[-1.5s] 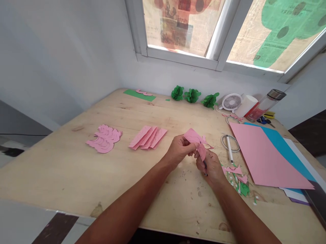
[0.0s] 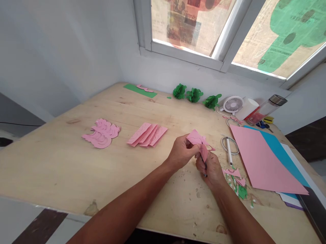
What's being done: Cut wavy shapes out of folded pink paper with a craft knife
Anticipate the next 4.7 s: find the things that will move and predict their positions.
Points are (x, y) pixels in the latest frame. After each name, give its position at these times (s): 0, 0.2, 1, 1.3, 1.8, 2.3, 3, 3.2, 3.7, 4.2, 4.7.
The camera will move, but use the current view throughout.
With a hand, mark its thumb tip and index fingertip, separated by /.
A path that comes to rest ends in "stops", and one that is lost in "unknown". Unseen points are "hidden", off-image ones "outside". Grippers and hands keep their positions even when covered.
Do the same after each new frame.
small dark craft snips: (204, 163) (204, 161) (204, 160) (203, 160) (204, 160) (204, 162) (203, 161) (204, 157) (204, 148) stops

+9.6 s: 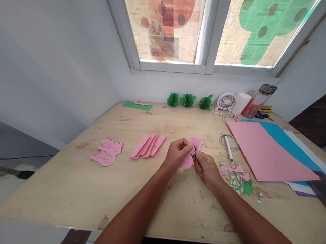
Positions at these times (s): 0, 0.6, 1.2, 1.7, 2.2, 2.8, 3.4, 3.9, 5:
folded pink paper piece: (192, 150) (192, 151) (191, 151) (190, 150) (192, 152) (195, 155) stops
small dark craft snips: (196, 155) (196, 155) (196, 155) (195, 155) (198, 160) (202, 169) (203, 174) (203, 175) (200, 164)

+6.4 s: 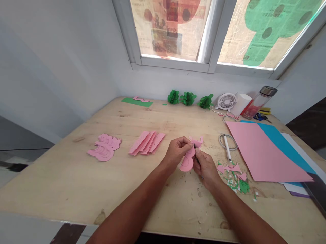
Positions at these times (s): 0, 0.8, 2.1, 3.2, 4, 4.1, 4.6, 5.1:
folded pink paper piece: (191, 152) (190, 153) (187, 153) (186, 154) (189, 151) (189, 151) (193, 152) (193, 145)
small dark craft snips: (196, 153) (195, 154) (194, 153) (193, 154) (197, 153) (197, 153) (203, 150) (205, 147)
right hand: (195, 150)/(197, 163) (195, 150)/(193, 160) (194, 150)/(192, 160) (194, 150)/(192, 161) (190, 154)/(191, 158) (189, 155)/(191, 159) (194, 151)/(197, 156) (198, 148)/(199, 153)

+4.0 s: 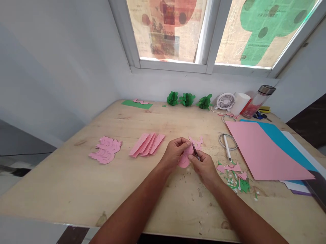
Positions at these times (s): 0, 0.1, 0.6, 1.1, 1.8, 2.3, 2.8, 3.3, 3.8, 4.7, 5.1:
folded pink paper piece: (188, 152) (189, 152) (193, 152) (192, 145) (192, 144) (186, 140) (184, 140) (186, 141) stops
small dark craft snips: (196, 153) (197, 153) (202, 150) (204, 147) (206, 148) (201, 159) (199, 159) stops
left hand: (192, 143)/(190, 147) (192, 143)/(190, 147) (191, 144)/(188, 148) (192, 144)/(190, 145) (196, 148)/(196, 151) (189, 141)/(188, 144) (189, 141)/(188, 143) (192, 142)/(190, 147) stops
right hand: (189, 155)/(191, 159) (188, 156)/(191, 159) (193, 152)/(196, 156) (197, 148)/(199, 153) (198, 148)/(200, 152) (201, 147)/(195, 155) stops

